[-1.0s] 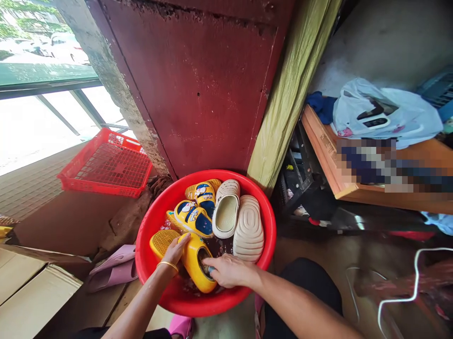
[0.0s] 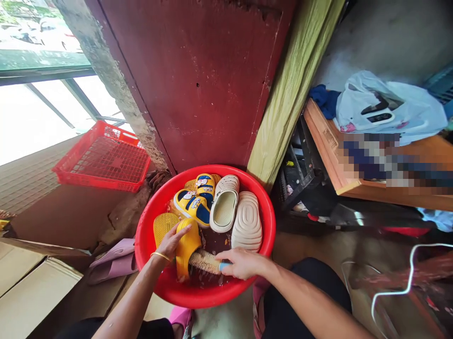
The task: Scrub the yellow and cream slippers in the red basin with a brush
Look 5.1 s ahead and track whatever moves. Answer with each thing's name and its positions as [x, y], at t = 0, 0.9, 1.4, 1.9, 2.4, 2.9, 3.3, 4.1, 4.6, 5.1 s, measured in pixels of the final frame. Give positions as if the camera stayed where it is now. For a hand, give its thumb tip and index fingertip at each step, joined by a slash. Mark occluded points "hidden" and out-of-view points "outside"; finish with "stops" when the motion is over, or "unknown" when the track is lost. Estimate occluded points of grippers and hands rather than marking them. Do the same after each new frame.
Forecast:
scrub brush with blue handle: [209, 263] [209, 260] [218, 269] [222, 254] [240, 196] [246, 211] [245, 211] [227, 202] [225, 205] [223, 208]
large plain yellow slipper: [186, 249] [194, 235] [207, 243] [202, 238] [199, 234] [223, 278] stops
cream clog with holes: [224, 203] [224, 203] [224, 203] [224, 203] [224, 203] [225, 206] [224, 207] [209, 229] [201, 231] [201, 230]
right hand: [224, 275]/[214, 262] [223, 272]/[208, 263] [239, 275]/[229, 277] [247, 259]/[235, 258] [249, 214]/[243, 202] [257, 229]/[246, 217] [257, 231]/[245, 218] [238, 227]/[231, 212] unknown

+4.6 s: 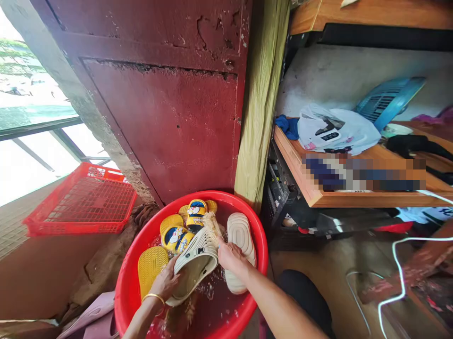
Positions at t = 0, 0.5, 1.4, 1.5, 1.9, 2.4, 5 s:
scrub brush with blue handle: [214, 233] [213, 237] [212, 236] [212, 234] [200, 265] [217, 245] [224, 252]
cream clog with holes: [193, 266] [192, 266] hidden hidden hidden [193, 284] [189, 279]

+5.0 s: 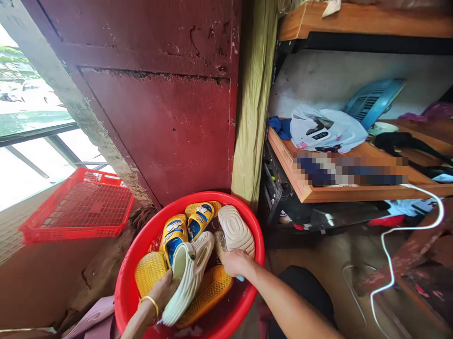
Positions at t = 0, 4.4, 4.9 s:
scrub brush with blue handle: [222, 250] [207, 225] [205, 227]
cream clog with holes: [188, 277] [159, 303] [159, 303]
small yellow slipper with teal insole: hidden [189, 262] [177, 253]
left hand: [181, 277]/[181, 275] [173, 243]/[196, 245] [194, 255]/[193, 250]
right hand: [230, 267]/[227, 262] [220, 254]/[208, 239] [220, 251]/[210, 236]

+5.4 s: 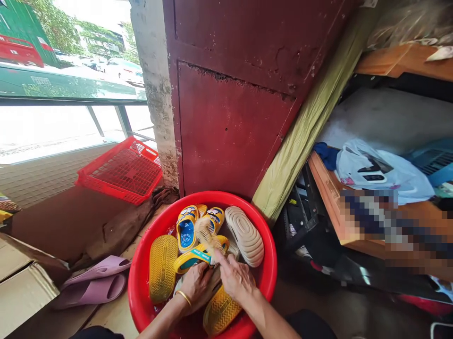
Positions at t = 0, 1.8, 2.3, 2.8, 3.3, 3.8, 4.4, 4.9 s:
scrub brush with blue handle: [209, 240] [226, 244] [221, 234] [227, 244] [233, 253] [209, 257] [228, 244] [227, 243]
small yellow slipper with teal insole: [200, 256] [201, 251] [204, 243] [219, 269] [214, 273] [204, 278] [200, 283] [205, 270]
left hand: [211, 272]/[211, 280] [192, 248]/[195, 258] [211, 249]/[210, 250] [221, 275]/[212, 281] [200, 265]/[204, 256] [206, 275]/[209, 246] [194, 291]/[205, 251] [202, 278]/[210, 253]
right hand: [228, 270]/[218, 250] [237, 272]/[231, 253] [235, 262]/[226, 247] unknown

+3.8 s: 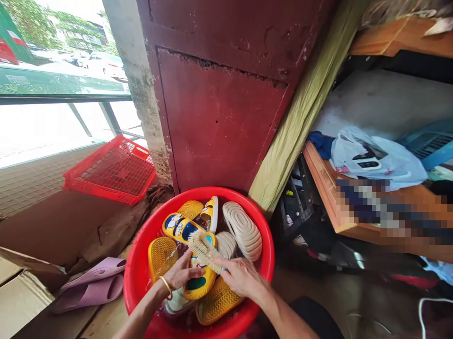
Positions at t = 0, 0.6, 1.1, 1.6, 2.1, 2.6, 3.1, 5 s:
scrub brush with blue handle: [205, 252] [224, 238] [224, 237] [224, 233] [230, 220] [224, 237] [218, 228] [220, 228]
small yellow slipper with teal insole: [200, 273] [197, 278] [202, 266] [197, 261] [205, 260] [194, 266] [206, 279] [192, 269]
left hand: [202, 271]/[205, 242] [190, 286]/[201, 247] [198, 274]/[206, 249] [205, 267]/[204, 267] [207, 275]/[205, 273] [196, 250]/[196, 257] [215, 273]/[211, 280] [192, 247]/[193, 247]
right hand: [224, 270]/[214, 258] [233, 257]/[226, 245] [233, 263]/[227, 246] [231, 252]/[226, 240] [225, 244]/[228, 227] [232, 258]/[226, 247] [231, 257]/[223, 243] [225, 250]/[220, 237]

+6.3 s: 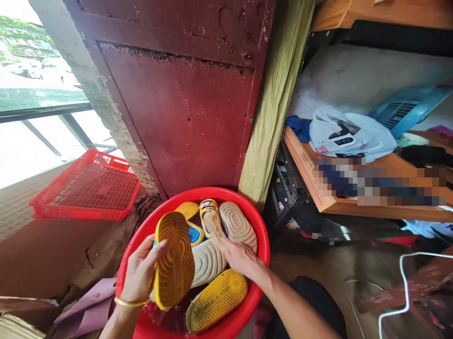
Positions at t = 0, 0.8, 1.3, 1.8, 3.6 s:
scrub brush with blue handle: [215, 231] [228, 233] [220, 250] [209, 264] [219, 228]
small yellow slipper with teal insole: [173, 260] [188, 260] [188, 257] [195, 258] [198, 244]
left hand: [171, 244]/[172, 236] [203, 266]/[211, 255] [183, 270]/[177, 242] [184, 273]/[187, 243] [194, 236]/[195, 225]
right hand: [226, 254]/[219, 241] [237, 248]/[230, 238] [241, 268]/[227, 262] [229, 271]/[216, 270] [211, 245]/[211, 240]

